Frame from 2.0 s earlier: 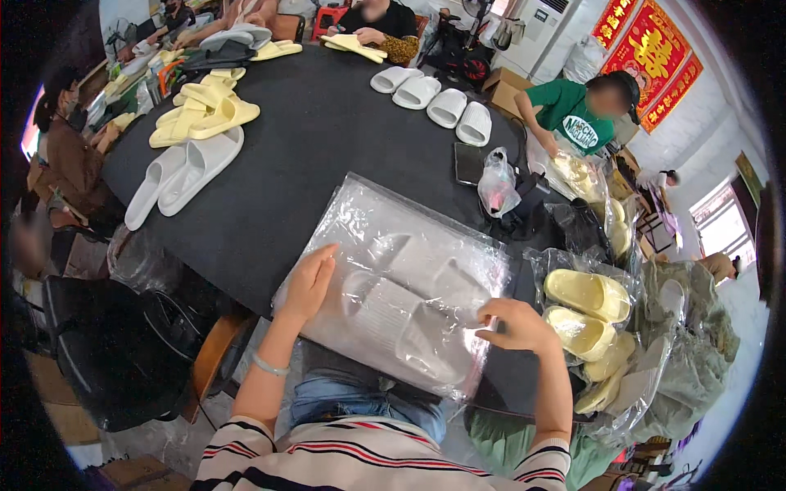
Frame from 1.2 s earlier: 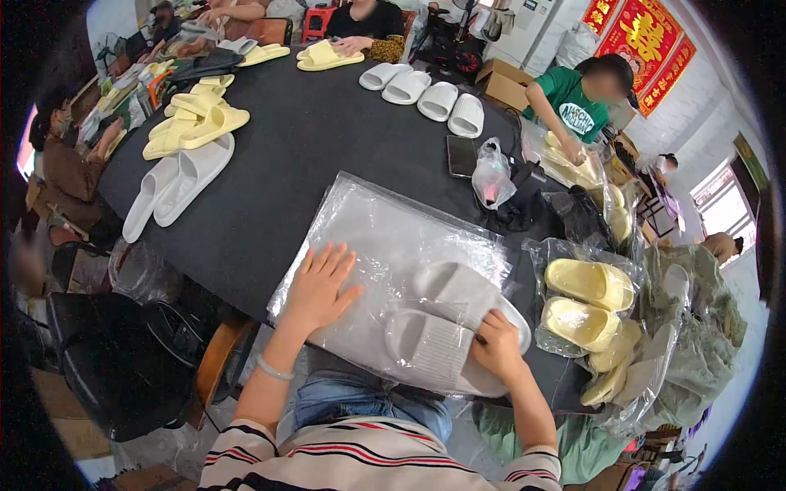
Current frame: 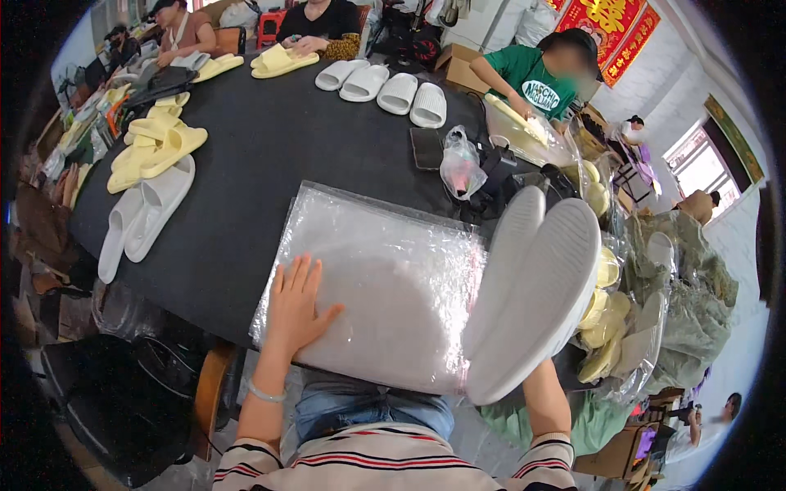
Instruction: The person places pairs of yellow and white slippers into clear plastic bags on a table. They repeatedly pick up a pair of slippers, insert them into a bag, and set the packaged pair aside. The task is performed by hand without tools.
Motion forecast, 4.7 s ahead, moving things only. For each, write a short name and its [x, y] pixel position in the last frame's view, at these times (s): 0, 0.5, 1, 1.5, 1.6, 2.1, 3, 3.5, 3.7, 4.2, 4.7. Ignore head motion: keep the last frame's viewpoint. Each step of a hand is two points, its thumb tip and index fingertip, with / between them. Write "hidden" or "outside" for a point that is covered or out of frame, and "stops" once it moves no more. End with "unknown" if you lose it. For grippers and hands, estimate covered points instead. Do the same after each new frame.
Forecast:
pair of white slippers: [531, 295] [332, 272] [338, 273] [330, 262] [291, 255] [214, 227] [166, 197] stops
left hand: [339, 305]/[315, 262] [262, 277]/[271, 256] [265, 276]/[266, 266] [333, 267]/[325, 254] [292, 254]/[289, 243] [231, 272]/[217, 248] [173, 230]/[161, 215] [255, 224]/[242, 192] [322, 242]/[318, 211] [341, 251]/[334, 219] [341, 252]/[332, 221]
right hand: [515, 278]/[508, 265] [415, 295]/[401, 282] [430, 294]/[422, 289] [431, 295]/[423, 292] [431, 296]/[423, 293] [430, 298]/[423, 295] [429, 300]/[422, 296] [428, 301]/[421, 297] [426, 302]/[419, 297] [436, 307]/[431, 295] [556, 281]/[579, 264]

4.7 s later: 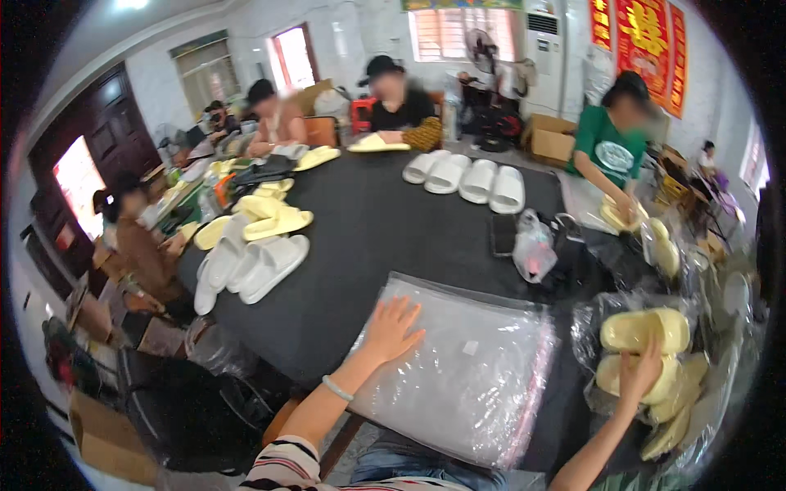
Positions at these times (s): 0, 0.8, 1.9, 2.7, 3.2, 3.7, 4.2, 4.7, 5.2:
pair of yellow slippers: [641, 352] [636, 348] [480, 383] [466, 380] [464, 379] [448, 369] [449, 368] [437, 372] [435, 371]
clear plastic bag: [634, 351] [626, 345] [479, 380] [459, 385] [450, 380] [443, 370] [447, 371] [442, 372] [447, 367]
left hand: [420, 333]/[414, 305] [407, 333]/[403, 306] [416, 334]/[415, 306] [412, 329]/[411, 323] [378, 361]/[377, 350] [367, 341]/[367, 328] [404, 284]/[400, 293] [399, 283]/[391, 273] [401, 317]/[402, 304]
right hand: [627, 352]/[650, 330] [643, 368]/[669, 352] [522, 318]/[520, 286] [540, 393]/[544, 386] [549, 348]/[542, 346] [513, 365]/[488, 364] [492, 428]/[480, 423] [499, 453]/[479, 432] [442, 373]/[434, 349]

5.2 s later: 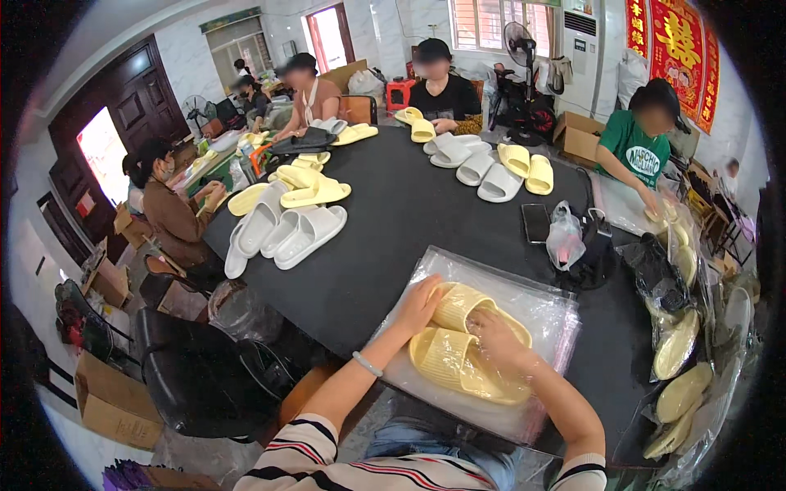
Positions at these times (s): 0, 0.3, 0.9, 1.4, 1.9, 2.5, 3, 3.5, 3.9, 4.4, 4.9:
pair of yellow slippers: [469, 344] [497, 347] [643, 360] [488, 345] [513, 334] [507, 339] [509, 341] [508, 341] [441, 316] [269, 190] [281, 195]
left hand: [438, 291]/[439, 278] [434, 290]/[437, 277] [453, 317]/[445, 284] [441, 315]/[445, 285] [449, 314]/[437, 279] [427, 259]/[422, 257] [442, 255]/[437, 241] [528, 333]/[524, 325] [425, 270]/[412, 272] [282, 172]/[265, 148] [459, 300]/[460, 272]
right hand: [472, 349]/[467, 324] [502, 353]/[498, 331] [637, 358]/[641, 340] [489, 337]/[490, 330] [519, 322]/[523, 310] [503, 341]/[516, 316] [526, 334]/[526, 322] [565, 310]/[555, 306] [551, 319]/[546, 316] [541, 325]/[542, 318] [539, 331]/[543, 318]

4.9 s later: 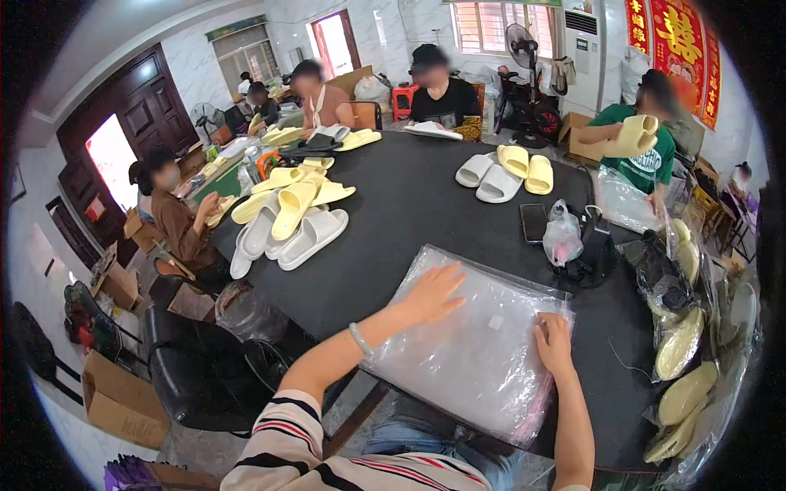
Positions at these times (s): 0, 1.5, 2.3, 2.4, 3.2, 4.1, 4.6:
pair of yellow slippers: [678, 342] [684, 349] [494, 354] [491, 353] [488, 345] stops
clear plastic bag: [675, 340] [679, 352] [487, 351] [486, 350] stops
left hand: [457, 300]/[458, 272] [462, 304]/[462, 278] [440, 268]/[459, 274] [439, 267]/[458, 274] [438, 269]/[441, 258] [444, 271]/[449, 263] [440, 271]/[444, 264]
right hand: [538, 331]/[542, 318] [712, 391]/[724, 391] [468, 263]/[455, 237] [474, 264]/[461, 239] [560, 339]/[576, 311] [532, 367]/[532, 338] [491, 354]/[483, 335]

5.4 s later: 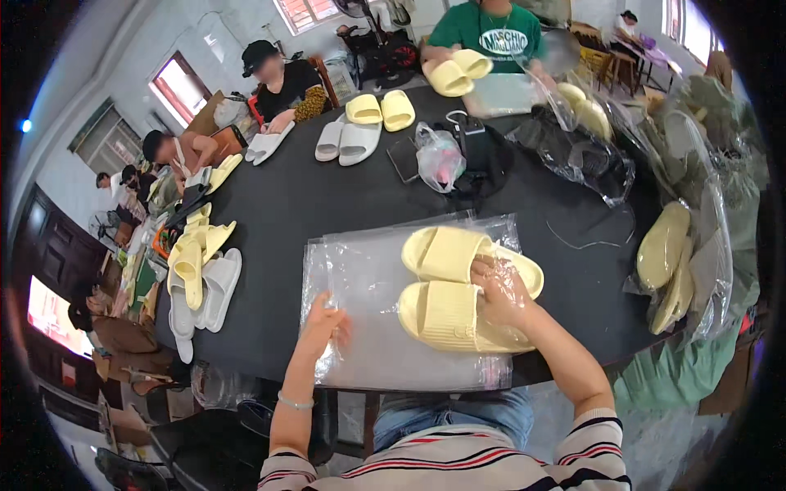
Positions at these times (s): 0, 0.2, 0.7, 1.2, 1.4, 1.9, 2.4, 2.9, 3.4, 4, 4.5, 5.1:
pair of yellow slippers: [469, 288] [471, 290] [540, 237] [437, 291] [412, 299] [416, 301] [412, 302] [255, 320] [187, 266] [205, 268] stops
pair of white slippers: [712, 270] [712, 270] [712, 270] [712, 270] [712, 270] [712, 270] [712, 270] [712, 270] [712, 270] [712, 270] [712, 270] [720, 238]
clear plastic bag: [712, 277] [712, 277] [712, 277] [712, 277] [712, 277] [712, 277] [712, 277] [712, 277] [712, 277] [712, 277] [712, 277] [716, 241]
left hand: [340, 308]/[327, 290] [332, 315]/[319, 291] [300, 319]/[287, 291] [394, 340]/[387, 313] [379, 334]/[377, 313] [379, 315]/[369, 301] [400, 295]/[400, 294] [215, 268]/[213, 268] [212, 270]/[195, 252] [369, 309]/[361, 280] [354, 308]/[341, 280] [355, 308]/[341, 280]
right hand: [476, 297]/[462, 276] [482, 298]/[468, 277] [559, 234]/[554, 214] [470, 274]/[453, 250] [428, 292]/[420, 277] [462, 274]/[457, 267] [469, 259]/[464, 249] [464, 274]/[461, 269] [466, 275]/[463, 270] [443, 317]/[431, 284] [555, 278]/[567, 239] [737, 266]/[747, 259]

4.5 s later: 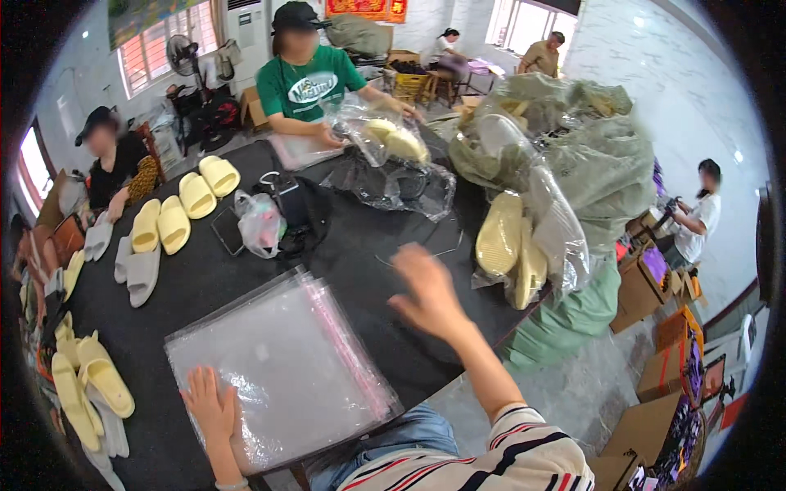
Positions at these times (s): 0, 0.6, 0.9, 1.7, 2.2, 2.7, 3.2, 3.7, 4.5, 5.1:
pair of white slippers: [559, 233] [558, 208] [516, 150] [290, 377] [295, 355] [287, 364] [276, 362] [291, 357] [405, 279] [283, 368]
clear plastic bag: [559, 239] [555, 211] [502, 154] [268, 387] [276, 369] [263, 391] [270, 380] [273, 378] [266, 383] [266, 383]
left hand: [230, 394]/[207, 370] [230, 394]/[207, 370] [231, 393]/[208, 371] [229, 388]/[211, 368] [194, 382]/[202, 380] [179, 370]/[177, 366] [210, 420]/[193, 404] [216, 428]/[196, 407] [229, 429]/[215, 410] [283, 425]/[243, 397]
right hand: [400, 305]/[398, 268] [587, 221]/[597, 212] [573, 157]/[580, 138] [203, 410]/[182, 421] [346, 314]/[354, 316] [375, 393]/[359, 397] [307, 381]/[290, 350] [287, 366]/[288, 350] [415, 277]/[414, 270] [277, 371]/[288, 359]

